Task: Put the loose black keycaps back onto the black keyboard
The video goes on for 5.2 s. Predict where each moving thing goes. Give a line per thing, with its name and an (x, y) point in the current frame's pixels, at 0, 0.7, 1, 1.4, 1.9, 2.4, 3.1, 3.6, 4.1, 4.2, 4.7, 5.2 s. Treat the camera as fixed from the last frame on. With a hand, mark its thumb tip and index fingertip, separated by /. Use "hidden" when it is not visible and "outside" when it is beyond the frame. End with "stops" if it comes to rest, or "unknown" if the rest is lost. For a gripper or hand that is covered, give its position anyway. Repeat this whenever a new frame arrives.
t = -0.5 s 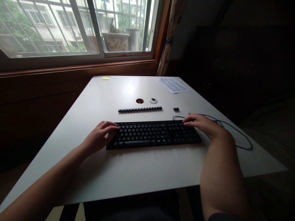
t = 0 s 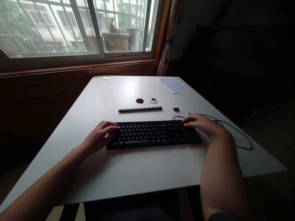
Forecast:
right hand: (184, 125)/(183, 123) (185, 122)/(184, 119) (185, 122)/(183, 119) (184, 122)/(183, 118) (182, 120)/(181, 117) stops

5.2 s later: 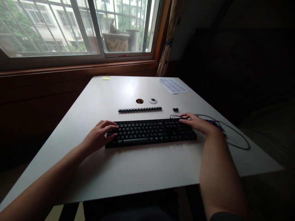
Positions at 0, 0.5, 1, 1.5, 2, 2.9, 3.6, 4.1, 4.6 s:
black keycap: (174, 110) (174, 110) (174, 110) (174, 110) (174, 110) (175, 112) (176, 114) (185, 114) (182, 120)
right hand: (180, 120)/(179, 118) (180, 121)/(179, 118) (182, 119)/(180, 116) (181, 120)/(179, 116) (184, 114)/(181, 112) (178, 113)/(174, 108) (176, 114)/(174, 114) (185, 115)/(184, 113) (183, 121)/(181, 120)

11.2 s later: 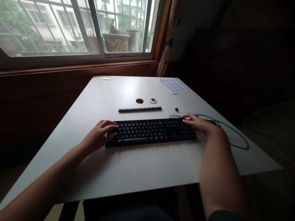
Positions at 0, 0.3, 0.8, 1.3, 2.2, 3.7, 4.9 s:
right hand: (182, 121)/(182, 119) (182, 122)/(182, 119) (182, 121)/(181, 119) (183, 121)/(181, 119) (183, 120)/(181, 119) (182, 121)/(181, 119) (180, 112)/(175, 107)

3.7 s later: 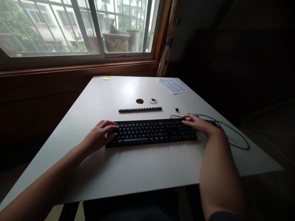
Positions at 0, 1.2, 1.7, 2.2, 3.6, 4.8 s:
black keycap: (177, 110) (177, 110) (178, 111) (183, 114) (188, 119) (188, 119)
right hand: (182, 121)/(181, 120) (180, 112)/(175, 108) (181, 113)/(176, 112) (183, 114)/(183, 115) (187, 121)/(188, 120) (187, 121)/(188, 120)

